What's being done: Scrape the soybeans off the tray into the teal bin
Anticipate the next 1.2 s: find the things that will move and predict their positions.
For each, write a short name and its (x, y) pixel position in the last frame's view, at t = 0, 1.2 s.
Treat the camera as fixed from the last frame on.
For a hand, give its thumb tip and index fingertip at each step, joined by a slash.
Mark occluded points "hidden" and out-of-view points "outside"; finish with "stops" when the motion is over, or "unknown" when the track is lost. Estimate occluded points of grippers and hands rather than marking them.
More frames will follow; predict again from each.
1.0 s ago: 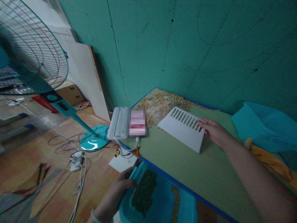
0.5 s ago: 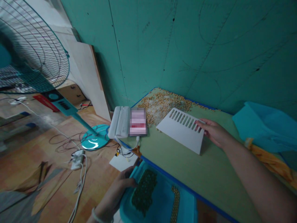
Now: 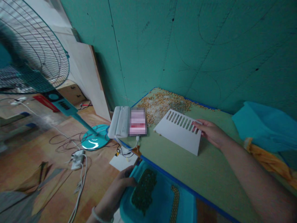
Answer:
white slotted plastic scraper: (180, 131) (176, 158)
teal bin holding green and yellow beans: (158, 196) (149, 195)
left hand: (137, 184)/(144, 167) (128, 178)/(134, 162)
right hand: (192, 123)/(190, 124) (188, 144)/(186, 147)

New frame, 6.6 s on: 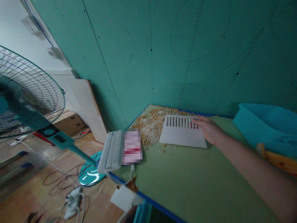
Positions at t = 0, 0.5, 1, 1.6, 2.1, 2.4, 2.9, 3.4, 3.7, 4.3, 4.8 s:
white slotted plastic scraper: (183, 131) (182, 134) (185, 137) (184, 137) (184, 139) (185, 141) (185, 142) (185, 142) (185, 143) (183, 145) (187, 150)
small cluster of yellow soybeans: hidden hidden hidden hidden (165, 156) (166, 157) (168, 160) (168, 159) (169, 158) (169, 163) (170, 168)
right hand: (191, 120)/(192, 119) (191, 122)/(192, 121) (194, 126)/(195, 125) (193, 125)/(194, 125) (192, 128)/(192, 126) (193, 130)/(193, 128) (194, 131)/(194, 130) (194, 131)/(194, 129) (193, 131)/(194, 130) (192, 134)/(191, 132) (196, 139)/(196, 137)

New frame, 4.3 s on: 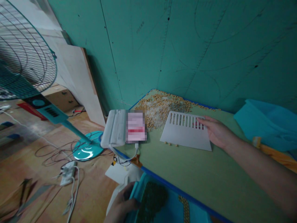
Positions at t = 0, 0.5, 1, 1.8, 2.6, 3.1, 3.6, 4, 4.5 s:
white slotted plastic scraper: (186, 131) (190, 135) (196, 140) (192, 144) (198, 152) (205, 159) (209, 178) (212, 180) (195, 159)
teal bin holding green and yellow beans: (167, 204) (172, 207) (174, 210) (173, 208) (171, 210) (170, 209) (171, 210) (170, 210) (164, 203)
small cluster of yellow soybeans: (172, 144) (173, 149) (174, 148) (171, 151) (170, 166) (170, 166) (170, 183) hidden hidden
left hand: (137, 205)/(142, 185) (142, 205)/(146, 184) (143, 208)/(148, 187) (141, 206)/(146, 186) (141, 206)/(145, 185) (140, 203)/(144, 183) (139, 204)/(144, 184) (140, 204)/(144, 184) (131, 208)/(137, 188)
right hand: (197, 121)/(196, 119) (201, 126)/(202, 124) (210, 131)/(212, 130) (206, 133)/(208, 132) (214, 140)/(215, 139) (222, 147)/(224, 145) (227, 164)/(225, 159) (230, 162)/(228, 159) (209, 145)/(210, 143)

